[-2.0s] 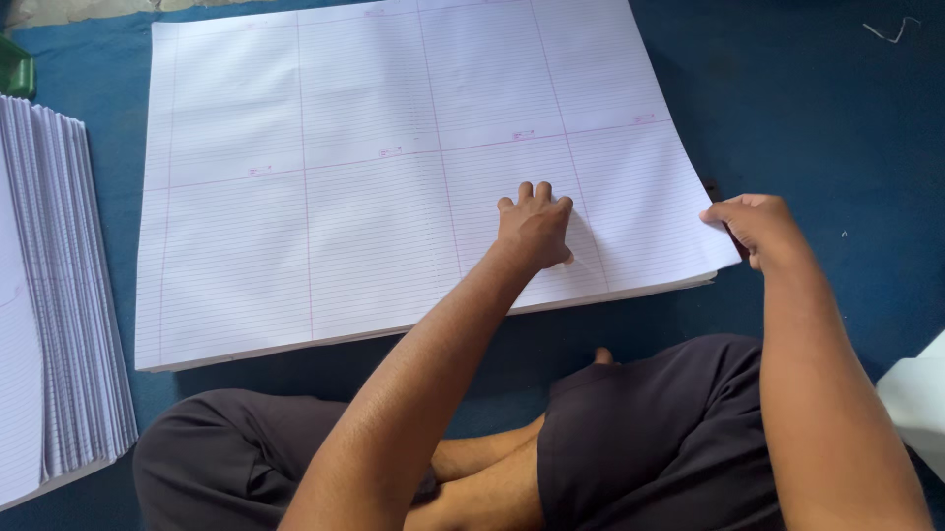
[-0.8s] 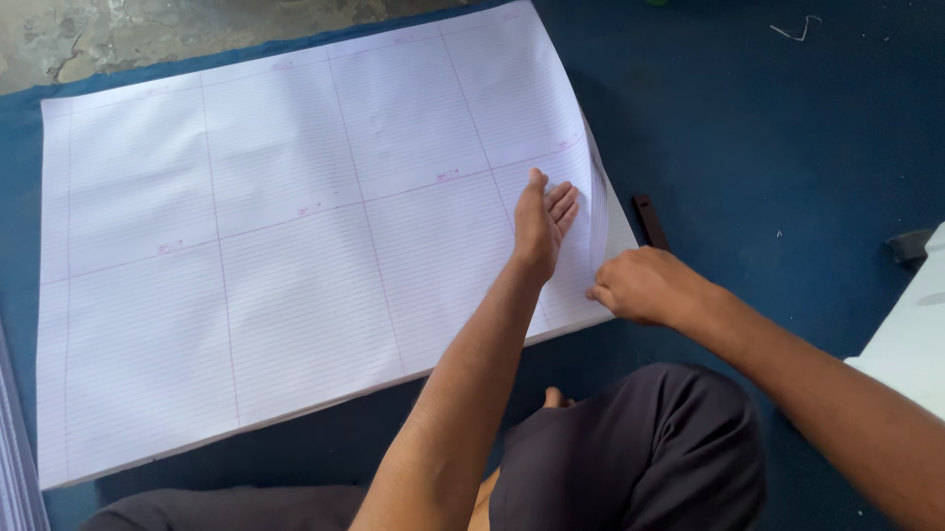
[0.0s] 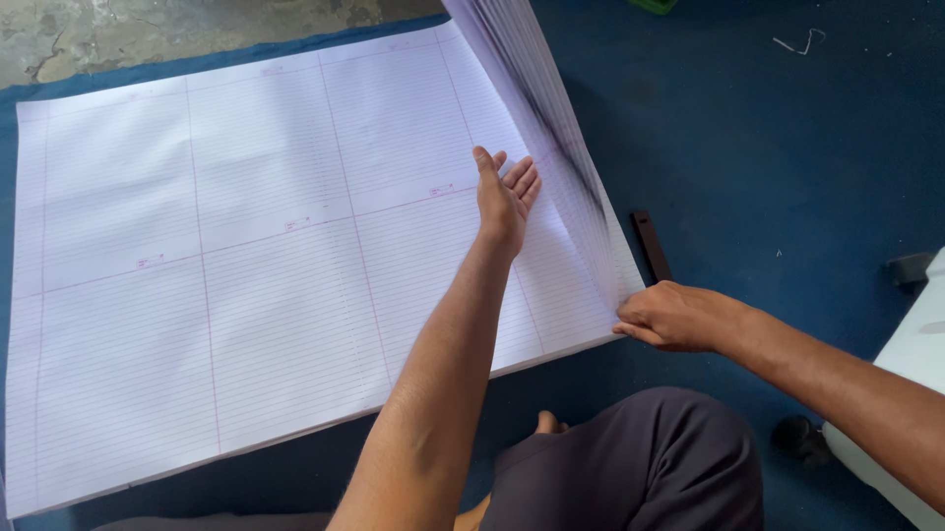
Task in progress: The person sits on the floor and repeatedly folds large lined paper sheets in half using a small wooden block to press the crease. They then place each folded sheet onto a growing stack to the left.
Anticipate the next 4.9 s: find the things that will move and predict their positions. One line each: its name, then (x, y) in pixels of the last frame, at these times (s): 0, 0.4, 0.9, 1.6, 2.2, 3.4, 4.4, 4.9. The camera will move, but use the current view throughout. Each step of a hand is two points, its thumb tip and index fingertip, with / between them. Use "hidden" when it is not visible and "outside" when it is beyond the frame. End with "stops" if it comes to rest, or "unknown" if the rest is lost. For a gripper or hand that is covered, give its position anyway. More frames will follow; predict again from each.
left hand: (477, 154)/(502, 157) (479, 148)/(498, 150) (558, 150)/(514, 139) (544, 159)/(546, 136) (570, 162)/(542, 146) (559, 168)/(554, 171) (553, 151)/(508, 126) (557, 156)/(548, 144)
right hand: (614, 331)/(644, 336) (616, 328)/(647, 330) (614, 331)/(646, 337) (613, 329)/(644, 338) (612, 329)/(642, 338) (613, 329)/(644, 339) (594, 212)/(603, 219) (615, 225)/(610, 226)

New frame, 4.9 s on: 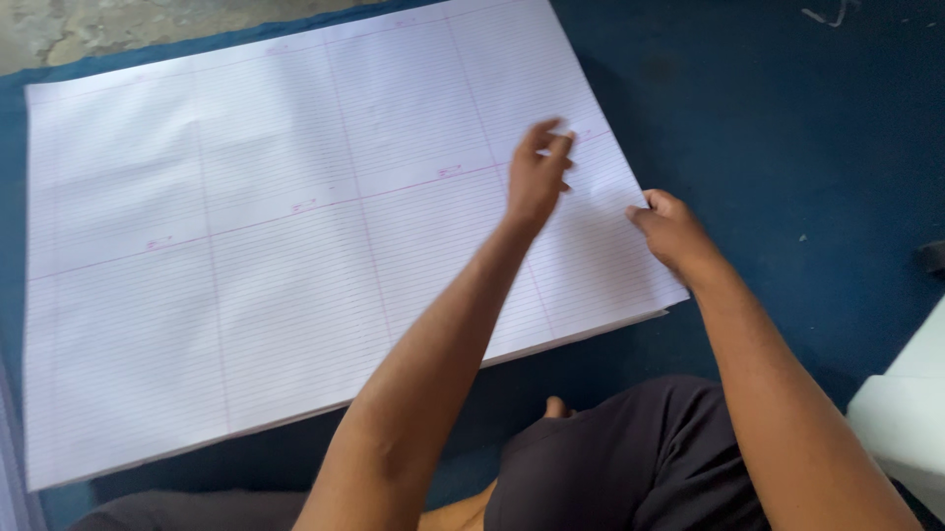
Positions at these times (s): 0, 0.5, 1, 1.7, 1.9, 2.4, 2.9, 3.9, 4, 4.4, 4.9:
bunch of large lined paper sheets: (354, 199) (356, 201) (351, 204) (331, 214) (363, 196) (338, 205) (343, 202) (435, 179) (449, 178) (420, 191) (353, 200)
left hand: (569, 134)/(560, 122) (578, 298)/(615, 315) (300, 358)/(319, 346) outside/(1, 441) outside (9, 329)/(14, 334) (4, 328)/(11, 335) (138, 301)/(147, 308) (153, 297)/(160, 303) (164, 300)/(171, 307) (170, 285)/(127, 251)
right hand: (629, 206)/(623, 208) (633, 195)/(622, 190) (638, 201)/(637, 191) (613, 200)/(628, 190) (603, 168)/(614, 168) (583, 136)/(603, 144) (623, 167)/(632, 178) (649, 123)/(662, 134) (650, 110)/(662, 118) (555, 98)/(571, 99) (350, 222)/(360, 221)

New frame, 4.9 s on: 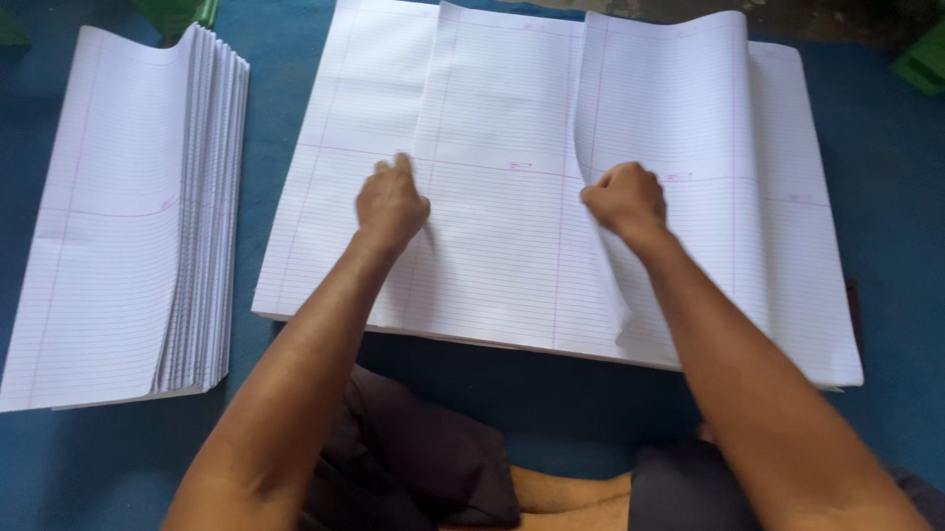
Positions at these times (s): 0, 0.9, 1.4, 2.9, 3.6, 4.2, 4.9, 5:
bunch of large lined paper sheets: (605, 177) (571, 175) (544, 171) (536, 172) (553, 173) stops
small dark wooden block: (853, 314) (853, 314) (853, 314) (853, 314) (856, 313) (857, 312) (883, 252) (845, 210)
left hand: (418, 190)/(400, 150) (446, 181)/(450, 180) (408, 177)/(408, 174) (398, 182)/(395, 163) (461, 207)/(457, 168) (465, 211)/(471, 164) stops
right hand: (591, 195)/(596, 198) (515, 192)/(523, 196) (643, 193)/(677, 161) (635, 202)/(666, 162) (749, 212)/(754, 192) (839, 304)/(854, 296) (853, 252)/(873, 233) (833, 226)/(845, 202)

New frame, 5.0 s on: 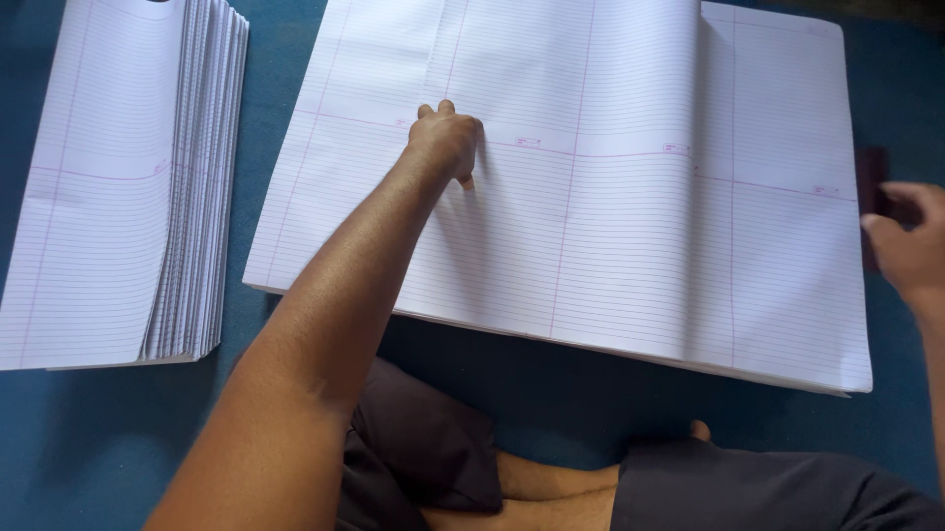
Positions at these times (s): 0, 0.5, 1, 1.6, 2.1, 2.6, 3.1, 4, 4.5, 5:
small dark wooden block: (874, 207) (635, 232) (684, 239) (681, 106) (690, 35) outside (694, 24) (670, 268) (671, 356) (679, 316)
left hand: (464, 189)/(475, 140) (463, 189)/(474, 142) (465, 186)/(477, 138) (465, 184)/(477, 130) (453, 164)/(480, 126) (458, 161)/(478, 125) (459, 160)/(480, 128) (457, 178)/(478, 127) (466, 189)/(466, 136) (464, 192)/(459, 148)
right hand: (858, 223)/(874, 197) (661, 255)/(635, 234) (707, 271)/(680, 253) (697, 126)/(683, 125) (692, 63)/(691, 57) (696, 33)/(701, 7) (714, 47)/(699, 20) (698, 282)/(669, 262) (699, 367)/(669, 348) (703, 334)/(683, 303)

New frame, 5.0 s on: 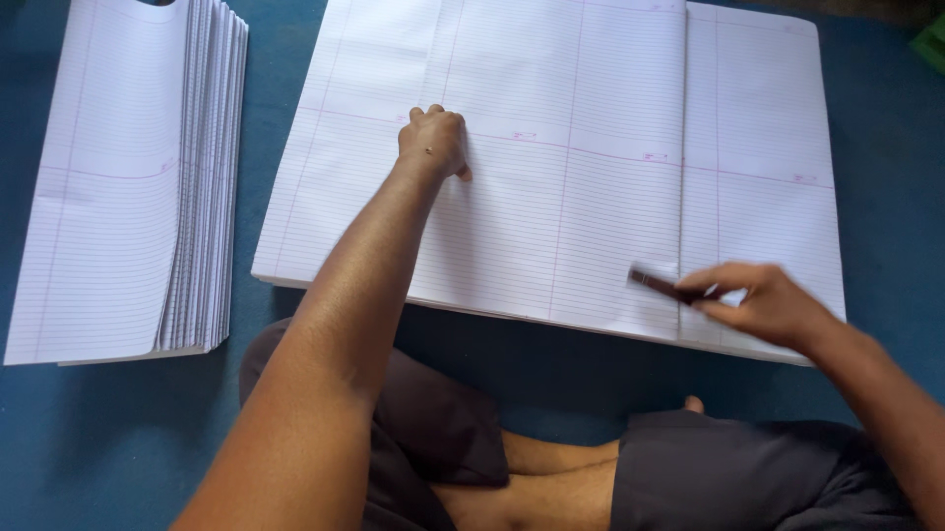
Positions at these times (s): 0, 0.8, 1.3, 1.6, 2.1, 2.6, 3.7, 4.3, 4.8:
bunch of large lined paper sheets: (558, 146) (558, 148) (556, 145) (575, 144) (533, 141) (522, 145) (502, 141) stops
small dark wooden block: (672, 291) (763, 172) (751, 196) stops
left hand: (465, 183)/(459, 142) (468, 183)/(456, 134) (412, 152)/(411, 150) (431, 148)/(434, 148) (443, 145)/(439, 138) (434, 142)/(440, 140) (444, 145)/(436, 141) (443, 144)/(438, 141) (432, 144)/(436, 141)
right hand: (694, 310)/(675, 282) (733, 184)/(746, 166) (669, 164)/(680, 168) (688, 145)/(686, 151) (610, 88)/(615, 114) (573, 165)/(588, 116) (500, 158)/(538, 110) (495, 164)/(534, 114) (493, 167)/(529, 116)

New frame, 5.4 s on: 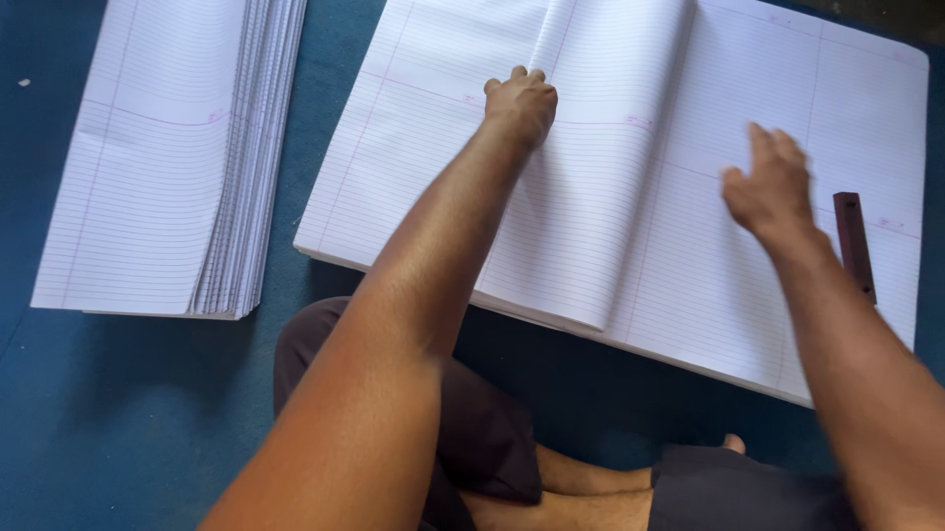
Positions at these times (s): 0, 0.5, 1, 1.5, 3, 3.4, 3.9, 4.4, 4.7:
small dark wooden block: (855, 246) (850, 243) (686, 139) (628, 183) outside outside (665, 130) (632, 288) (613, 340)
left hand: (538, 114)/(542, 115) (538, 160)/(538, 117) (539, 160)/(544, 118) (539, 163)/(542, 124) (534, 160)/(538, 111) (537, 157)/(541, 122) (539, 153)/(544, 127) (539, 155)/(553, 121) (554, 141)/(558, 136)
right hand: (728, 171)/(758, 124) (835, 262)/(865, 232) (688, 182)/(674, 137) (644, 221)/(614, 205) (701, 12)/outside (683, 57)/(669, 25) (659, 175)/(632, 151) (636, 291)/(602, 276) (636, 343)/(591, 322)

